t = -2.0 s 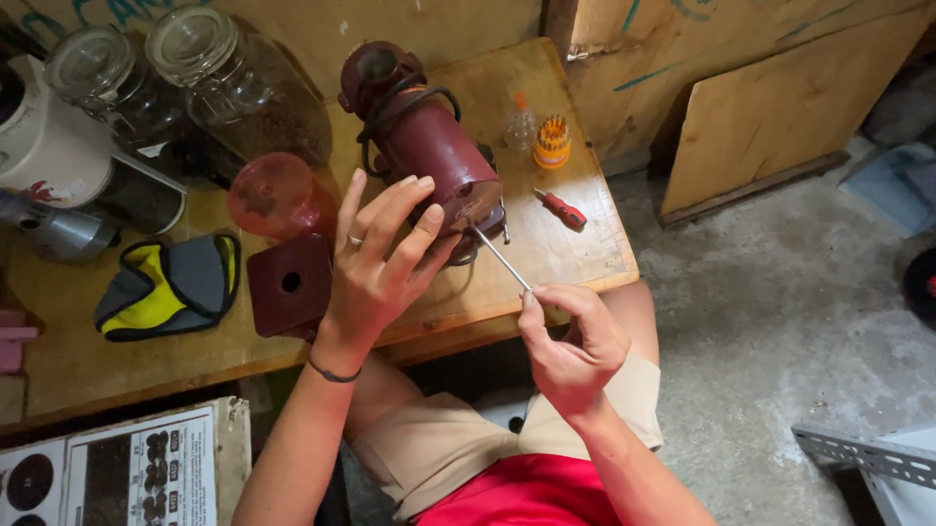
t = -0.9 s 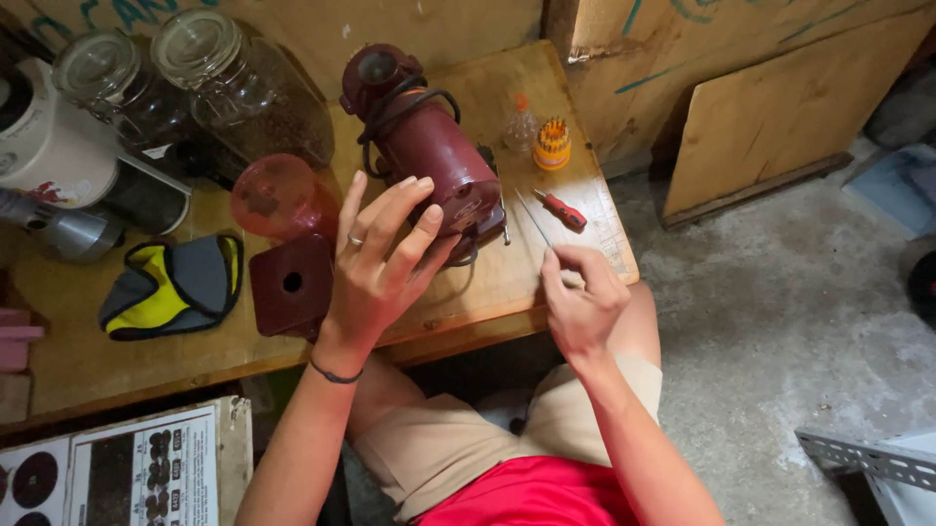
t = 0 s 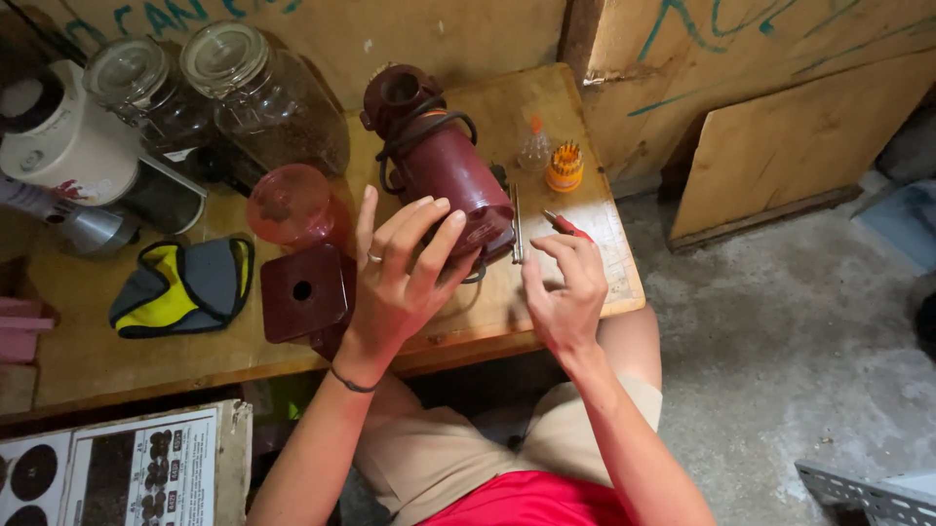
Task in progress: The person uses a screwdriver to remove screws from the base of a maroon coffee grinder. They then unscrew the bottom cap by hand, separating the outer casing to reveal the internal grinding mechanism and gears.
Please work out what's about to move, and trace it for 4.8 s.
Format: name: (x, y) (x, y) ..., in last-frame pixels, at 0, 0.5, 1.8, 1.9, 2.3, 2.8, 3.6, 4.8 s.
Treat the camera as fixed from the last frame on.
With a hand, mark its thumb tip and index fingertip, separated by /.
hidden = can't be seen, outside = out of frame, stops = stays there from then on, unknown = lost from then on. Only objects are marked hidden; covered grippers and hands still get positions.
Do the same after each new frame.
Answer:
left hand: (479, 241)/(462, 214) (459, 254)/(441, 218) (446, 249)/(436, 210) (444, 250)/(435, 211) (448, 251)/(434, 210) (441, 252)/(437, 212) (470, 196)/(478, 164) (468, 196)/(476, 163)
right hand: (530, 252)/(533, 242) (445, 241)/(501, 193) (446, 242)/(503, 195) (445, 244)/(501, 195) (449, 242)/(503, 197) stops

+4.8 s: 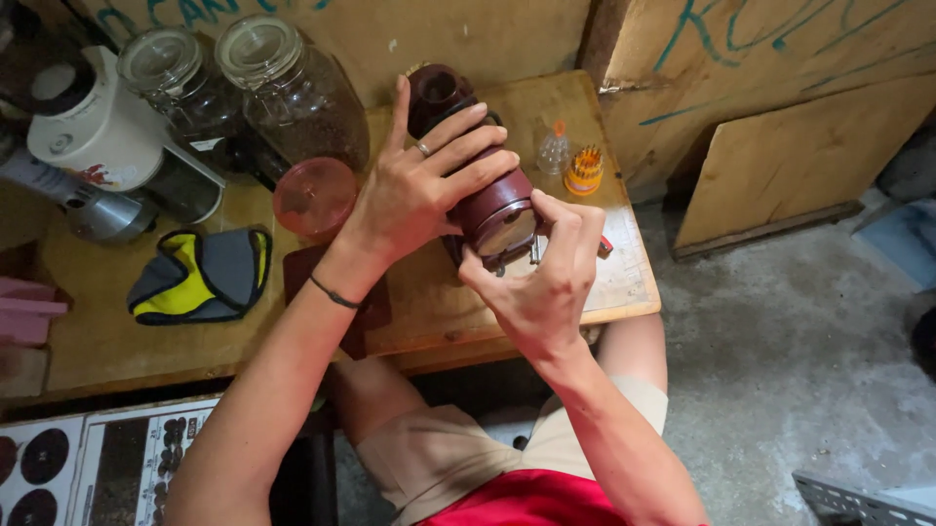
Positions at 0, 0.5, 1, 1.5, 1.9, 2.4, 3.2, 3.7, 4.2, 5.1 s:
left hand: (497, 191)/(510, 158) (495, 207)/(509, 157) (511, 200)/(516, 159) (501, 169)/(509, 159) (502, 168)/(510, 158) (502, 175)/(511, 160) (504, 167)/(510, 155) (508, 171)/(508, 156) (508, 174)/(512, 155) (501, 163)/(510, 156)
right hand: (475, 240)/(540, 196) (472, 240)/(542, 195) (466, 240)/(543, 191) (474, 244)/(538, 195) (474, 244)/(536, 196) (475, 241)/(547, 197) (477, 237)/(537, 194) (470, 243)/(529, 192) (450, 251)/(549, 188) (477, 243)/(540, 192)

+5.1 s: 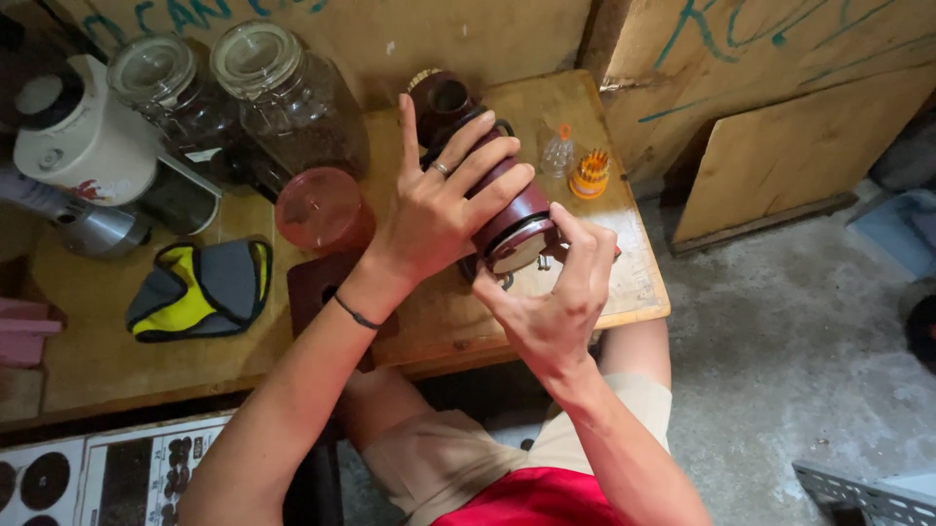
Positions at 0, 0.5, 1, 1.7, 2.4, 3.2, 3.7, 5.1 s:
maroon coffee grinder: (487, 175) (487, 176) (485, 176) (486, 177) (483, 175) (483, 180) (477, 183) (485, 198)
round maroon grinder end cap: (522, 247) (525, 247) (522, 248) (523, 246) (519, 248) (521, 250) (540, 237) (565, 223)
left hand: (515, 178)/(524, 171) (530, 198)/(525, 172) (517, 181)/(525, 172) (515, 178)/(523, 171) (516, 180)/(522, 171) (512, 176)/(519, 174) (518, 188)/(529, 167) (532, 245)/(544, 154)
right hand: (491, 260)/(557, 209) (465, 279)/(580, 203) (489, 261)/(555, 211) (483, 259)/(559, 204) (484, 253)/(548, 209) (486, 261)/(553, 211) (499, 269)/(561, 197) (561, 255)/(574, 176)

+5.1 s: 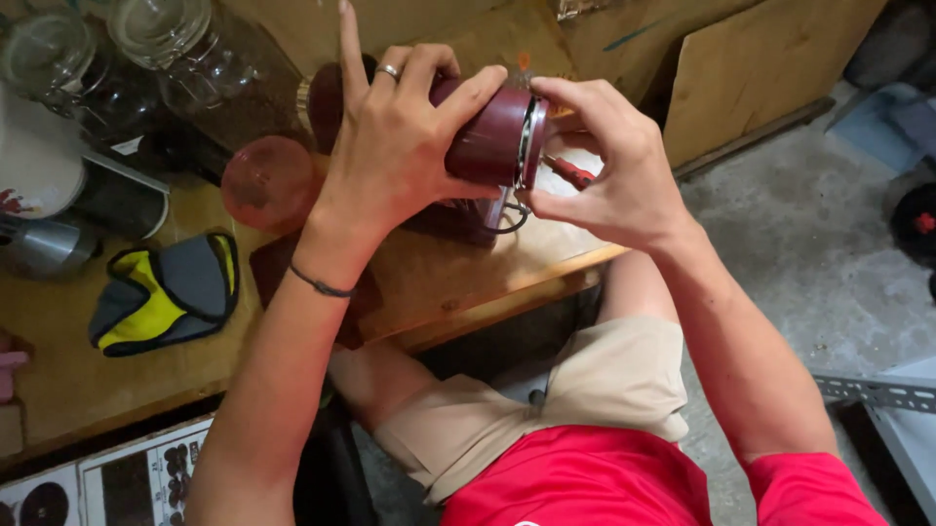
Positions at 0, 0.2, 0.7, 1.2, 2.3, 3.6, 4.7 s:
maroon coffee grinder: (442, 131) (444, 130) (431, 131) (418, 125) (416, 128) stops
left hand: (504, 180)/(499, 69) (505, 176)/(500, 71) (497, 177)/(485, 68) (499, 144)/(494, 87) (498, 138)/(483, 93) (363, 173)/(353, 164) (376, 173)/(367, 158)
right hand: (536, 183)/(535, 86) (527, 190)/(531, 86) (519, 188)/(524, 75) (513, 200)/(531, 75) (508, 206)/(540, 63) (510, 194)/(522, 82) (506, 192)/(521, 82)

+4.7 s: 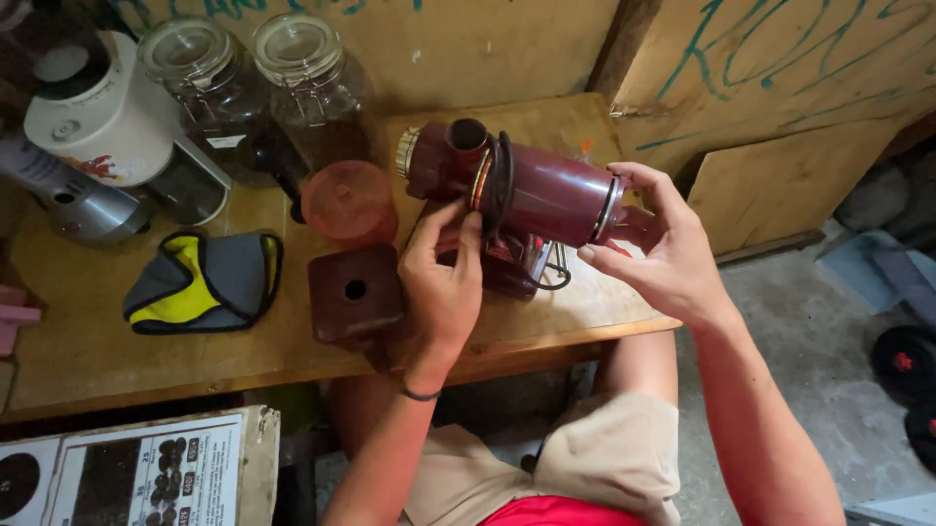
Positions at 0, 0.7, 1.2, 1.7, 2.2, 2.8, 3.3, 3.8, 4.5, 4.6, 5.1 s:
maroon coffee grinder: (515, 190) (520, 189) (523, 196) (524, 192) (524, 192) (524, 200) (524, 200) (525, 208) (531, 203) (531, 200) (536, 197)
round maroon grinder end cap: (610, 210) (612, 213) (614, 214) (620, 204) (628, 177) (630, 168) (628, 164) (631, 176) (631, 168) stops
left hand: (473, 215)/(467, 201) (463, 200)/(456, 208) (440, 140)/(404, 110) (437, 139)/(407, 116) (451, 177)/(430, 163) (414, 207)/(417, 195) (429, 246)/(411, 199) (431, 250)/(416, 206) (431, 243)/(405, 202) (430, 246)/(407, 207) (433, 259)/(413, 225)
right hand: (583, 255)/(615, 168) (582, 260)/(614, 170) (625, 237)/(641, 169) (596, 243)/(624, 163) (609, 219)/(622, 132) (621, 209)/(606, 152) (618, 190)/(612, 132) (619, 198)/(600, 157) (622, 192)/(612, 147) (623, 191)/(613, 147) (623, 188)/(613, 139)

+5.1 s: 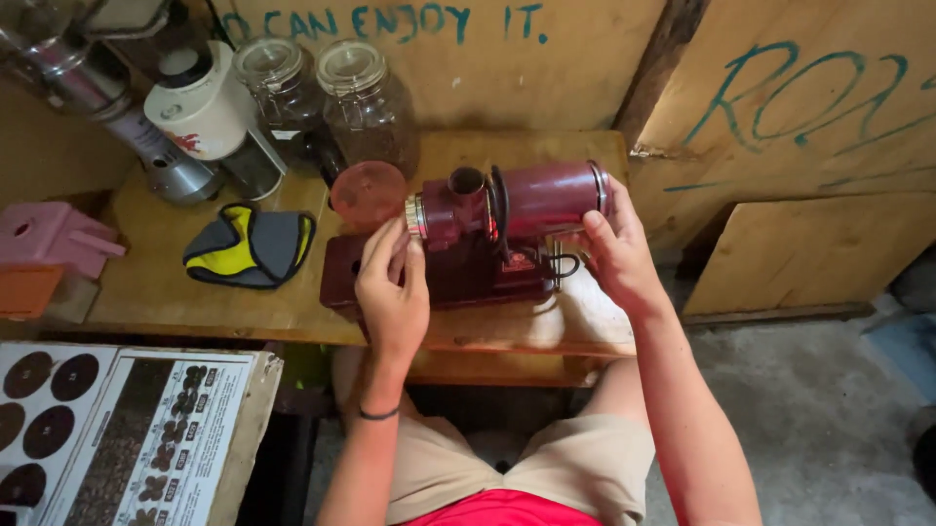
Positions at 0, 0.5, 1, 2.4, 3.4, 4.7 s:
round maroon grinder end cap: (601, 194) (601, 191) (596, 218) (580, 247) stops
left hand: (414, 245)/(402, 216) (459, 262)/(394, 228) (459, 212)/(407, 183) (565, 213)/(571, 182) (561, 200)/(571, 179) (556, 209)/(566, 184)
right hand: (585, 211)/(588, 169) (582, 209)/(595, 156) (564, 243)/(602, 182) (549, 270)/(603, 214) stops

